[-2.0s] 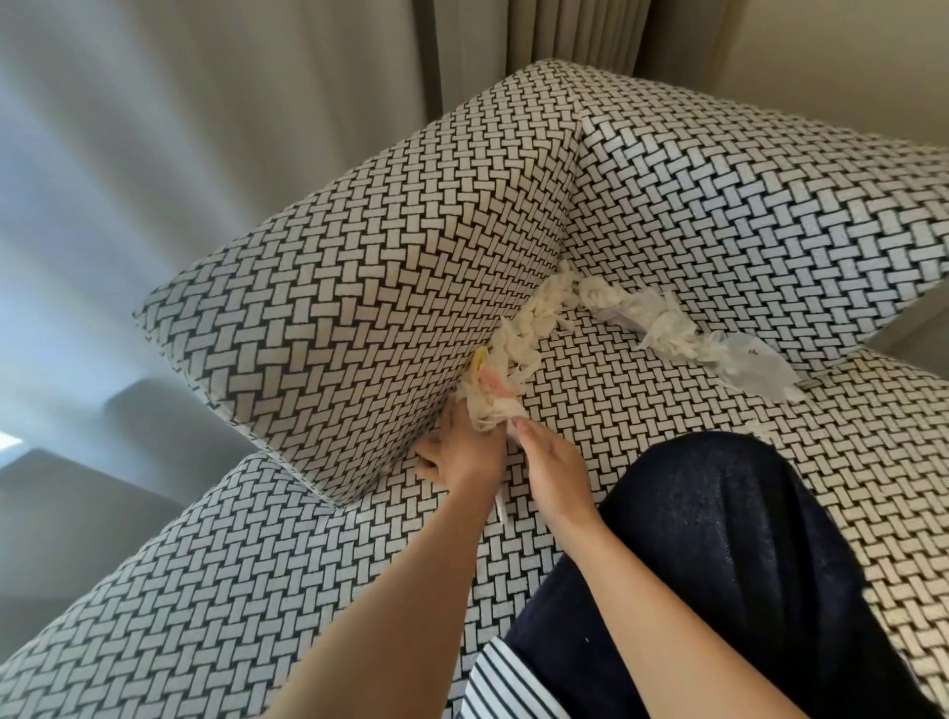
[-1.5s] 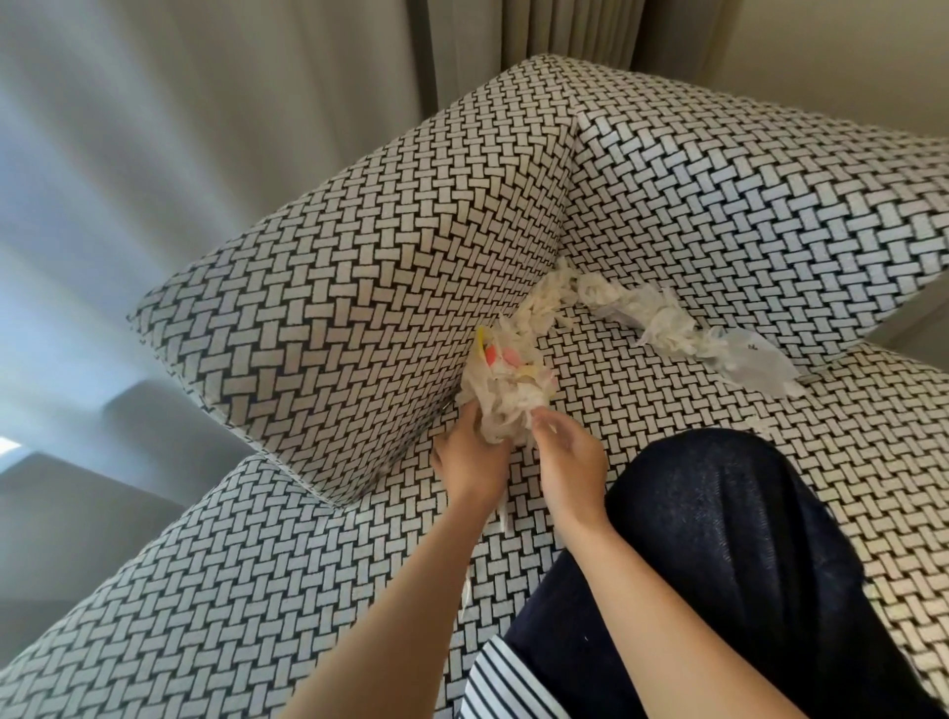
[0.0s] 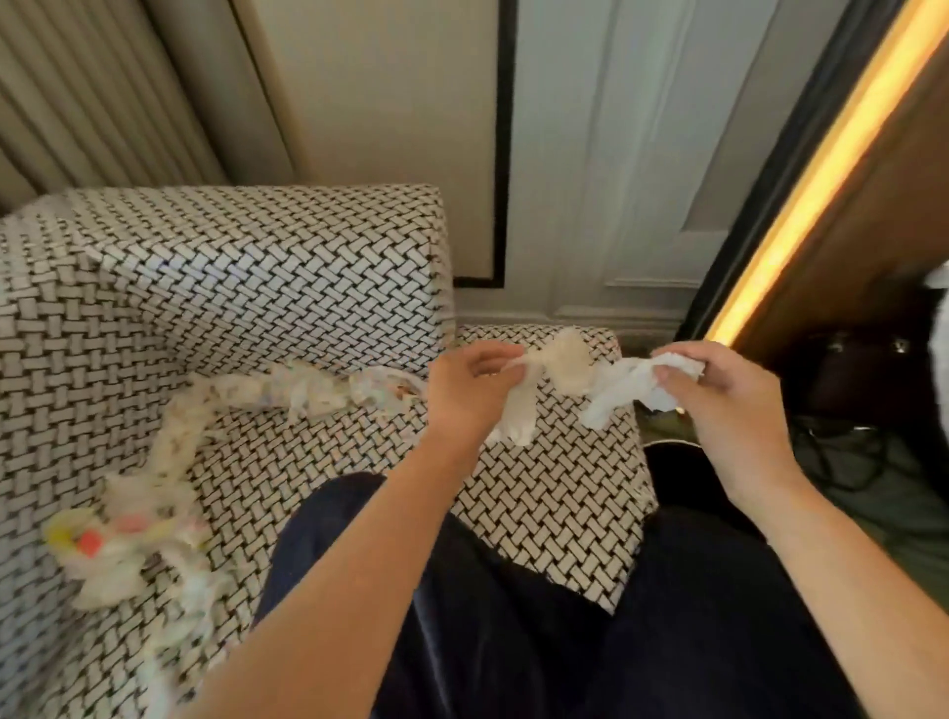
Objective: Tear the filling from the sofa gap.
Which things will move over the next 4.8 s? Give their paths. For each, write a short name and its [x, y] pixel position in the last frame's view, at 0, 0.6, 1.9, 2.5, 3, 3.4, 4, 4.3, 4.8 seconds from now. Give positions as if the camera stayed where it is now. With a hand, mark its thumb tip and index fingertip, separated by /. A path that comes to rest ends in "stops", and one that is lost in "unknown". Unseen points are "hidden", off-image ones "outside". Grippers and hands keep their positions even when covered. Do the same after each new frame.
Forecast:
crumpled cream tissue: [546, 374] [685, 469] hidden hidden hidden hidden hidden hidden hidden
torn white tissue piece: [638, 383] [753, 481] hidden hidden hidden hidden hidden hidden hidden
long twisted tissue strip: [185, 611] [185, 611] [185, 611] [185, 611] [116, 671] [112, 550] [214, 505] [212, 503] [214, 487]
crumpled tissue wad: [107, 581] [107, 581] [107, 581] [107, 581] [107, 581] [107, 581] [107, 581] [107, 581] [136, 541]
left hand: [527, 366]/[526, 351] [695, 437]/[691, 423] [34, 579]/[55, 560] outside outside/[126, 709] outside outside [92, 642]/[92, 601] [97, 555]/[113, 540]
right hand: [656, 368]/[650, 350] [773, 475]/[770, 461] [144, 532]/[144, 514] outside/[131, 628] [121, 648]/[114, 647] [112, 572]/[114, 565] [186, 494]/[179, 492] stops

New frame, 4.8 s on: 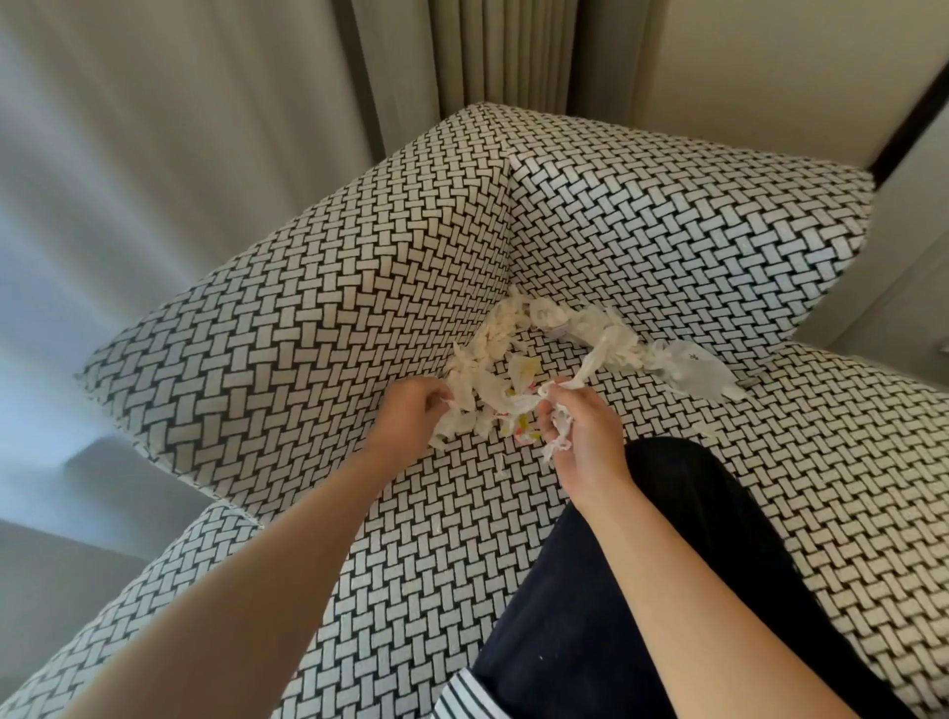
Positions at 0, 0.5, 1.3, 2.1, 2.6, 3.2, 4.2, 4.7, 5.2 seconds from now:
long twisted tissue strip: [566, 393] [745, 339] outside hidden hidden hidden hidden hidden hidden
crumpled tissue wad: [460, 403] [589, 361] outside outside hidden hidden hidden hidden hidden
plastic wrapper with red and yellow print: [522, 408] [522, 408] [522, 408] [522, 408] [522, 408] [522, 408] [504, 408] [555, 361] [549, 364]
left hand: [442, 401]/[451, 395] [581, 327]/[592, 325] outside outside outside [568, 348]/[578, 339] [438, 440]/[439, 430] [496, 407]/[468, 350] [498, 389]/[485, 376]
right hand: [543, 388]/[548, 386] [684, 348]/[683, 341] outside outside outside [631, 351]/[615, 345] [518, 406]/[510, 403] [584, 361]/[576, 358] [578, 364]/[570, 357]

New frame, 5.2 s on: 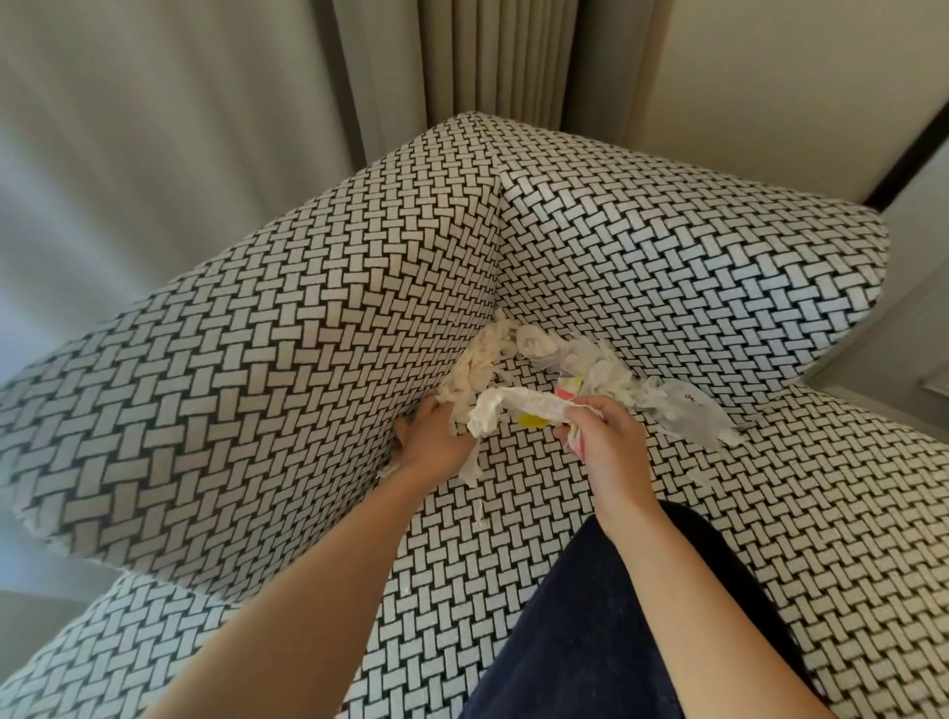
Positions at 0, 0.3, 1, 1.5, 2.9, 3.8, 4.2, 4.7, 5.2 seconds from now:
plastic wrapper with red and yellow print: [537, 406] [533, 408] [663, 407] outside hidden hidden hidden hidden hidden
small tissue scrap: hidden [435, 420] [519, 374] [921, 444] hidden hidden hidden hidden hidden
white paper packet with printed characters: hidden hidden hidden [491, 415] [491, 415] [491, 415] [491, 415] [503, 393] [513, 392]
left hand: [480, 426]/[466, 408] [469, 439]/[459, 408] [540, 395]/[547, 355] [948, 497]/outside outside [447, 429]/[461, 416] [415, 485]/[426, 471] [473, 492]/[472, 446] [434, 452]/[434, 429]
right hand: [569, 409]/[561, 400] [569, 410]/[560, 399] [707, 418]/[709, 396] outside outside [542, 385]/[530, 379] [474, 471]/[458, 437] [496, 416]/[499, 384] [523, 407]/[516, 386]

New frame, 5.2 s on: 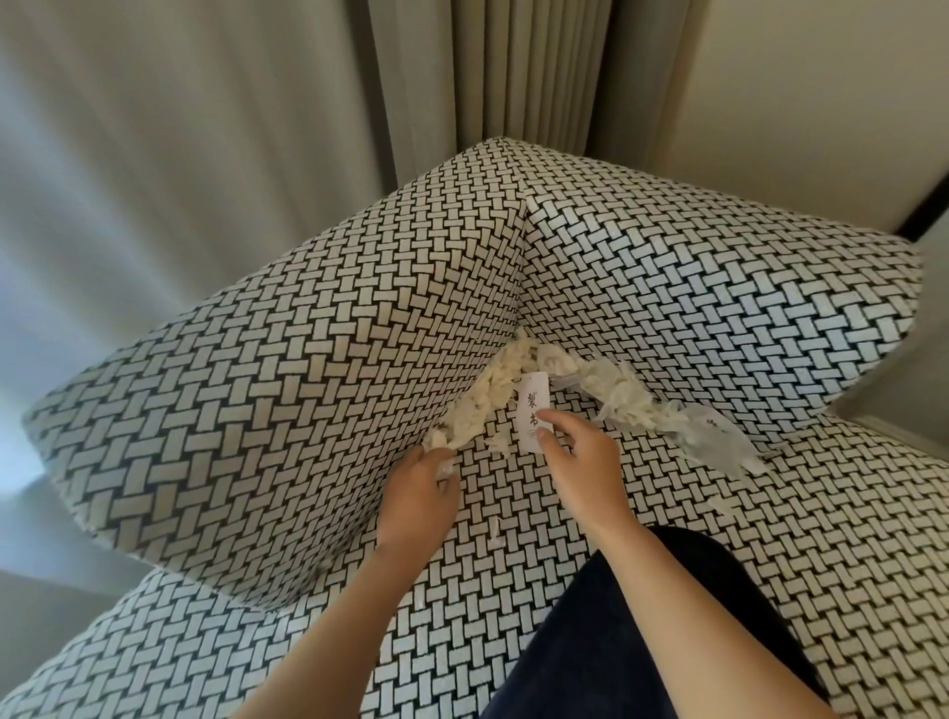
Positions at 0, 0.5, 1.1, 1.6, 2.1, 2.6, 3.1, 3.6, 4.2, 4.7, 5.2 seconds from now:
white paper packet with printed characters: [532, 411] [565, 408] [698, 424] outside outside hidden hidden hidden hidden hidden hidden
folded tissue square: [439, 452] [465, 471] [594, 427] outside hidden hidden hidden hidden hidden hidden hidden
left hand: [452, 467]/[452, 443] [469, 455]/[478, 440] [568, 433]/[565, 415] outside outside outside [835, 459]/[834, 443] [470, 442]/[451, 416] [463, 502]/[423, 458] [489, 506]/[474, 447] [454, 466]/[436, 440]
right hand: [542, 426]/[535, 405] [578, 423]/[573, 398] [719, 447]/[722, 415] outside outside outside outside [609, 421]/[600, 411] [461, 501]/[454, 450] [473, 482]/[461, 451] [496, 455]/[488, 432]

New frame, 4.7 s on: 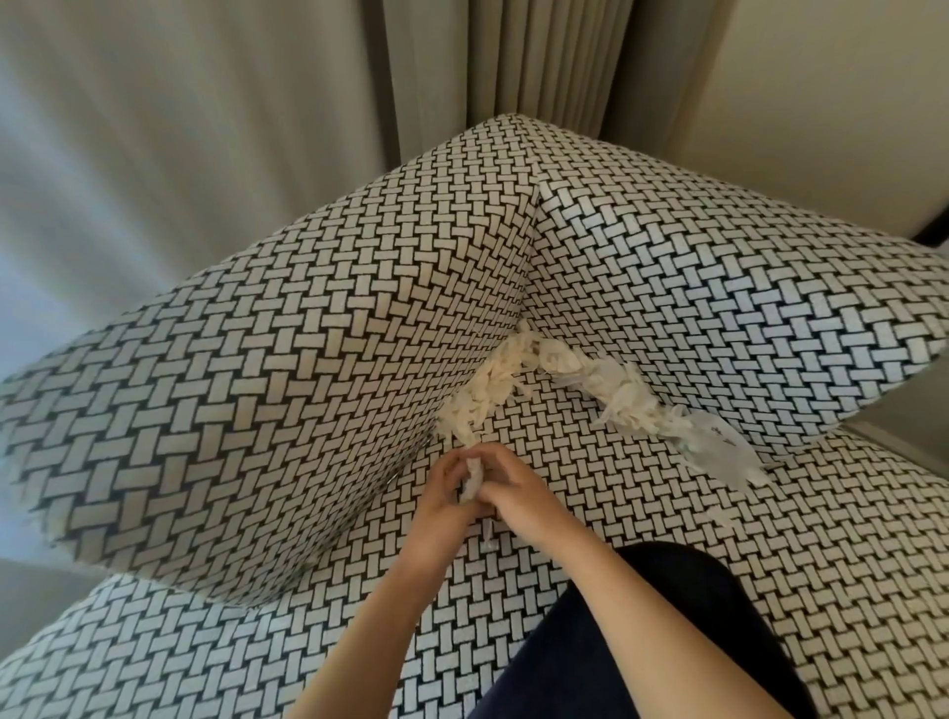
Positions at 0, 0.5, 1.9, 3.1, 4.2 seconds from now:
wide white tissue piece: hidden [469, 413] [489, 391] [497, 431] [546, 414]
crumpled white tissue piece: hidden hidden hidden [528, 431] [687, 445]
left hand: [484, 509]/[471, 445] [449, 465]/[431, 435] [510, 410]/[472, 401] [518, 464]/[517, 426] [527, 445]/[532, 424]
right hand: [469, 483]/[458, 450] [493, 455]/[486, 431] [510, 419]/[506, 399] [526, 427]/[516, 420] [671, 431]/[671, 414]

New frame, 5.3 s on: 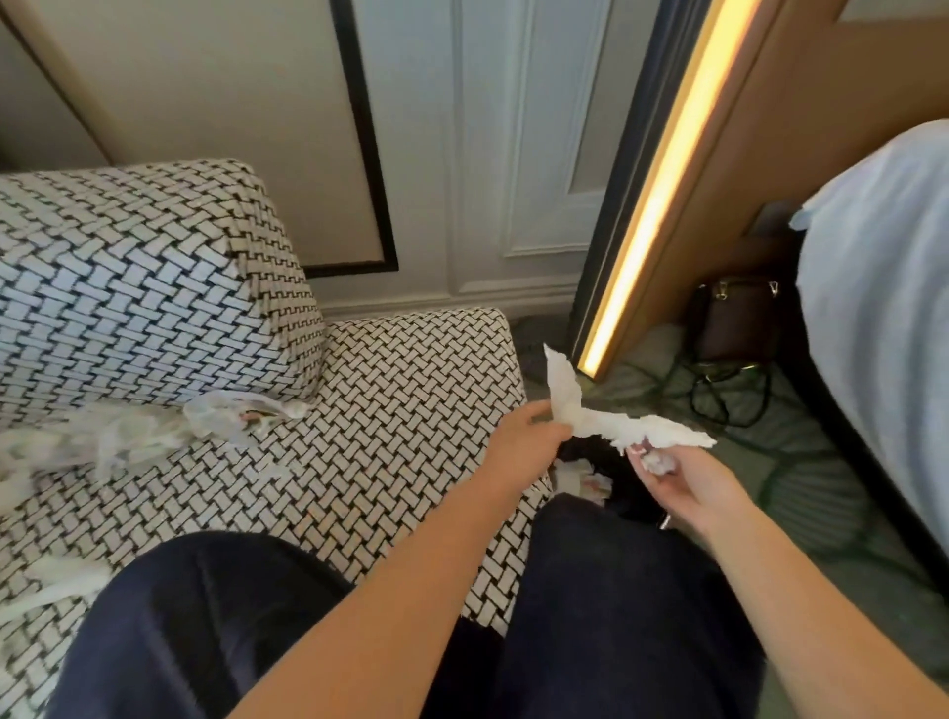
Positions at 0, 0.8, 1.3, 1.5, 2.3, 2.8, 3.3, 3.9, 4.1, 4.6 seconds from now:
wide white tissue piece: [564, 391] [578, 478] hidden hidden hidden hidden hidden hidden hidden hidden
bunch of tissue shreds: [56, 581] [56, 581] [56, 581] [56, 581] outside outside outside outside [4, 490] outside
left hand: [570, 425]/[560, 401] [527, 416]/[531, 395] [151, 423]/[179, 397] outside outside outside outside outside [0, 669]/outside outside
right hand: [646, 462]/[641, 429] [712, 391]/[663, 393] [385, 357]/[366, 354] [138, 440]/[130, 435] outside outside outside outside outside outside

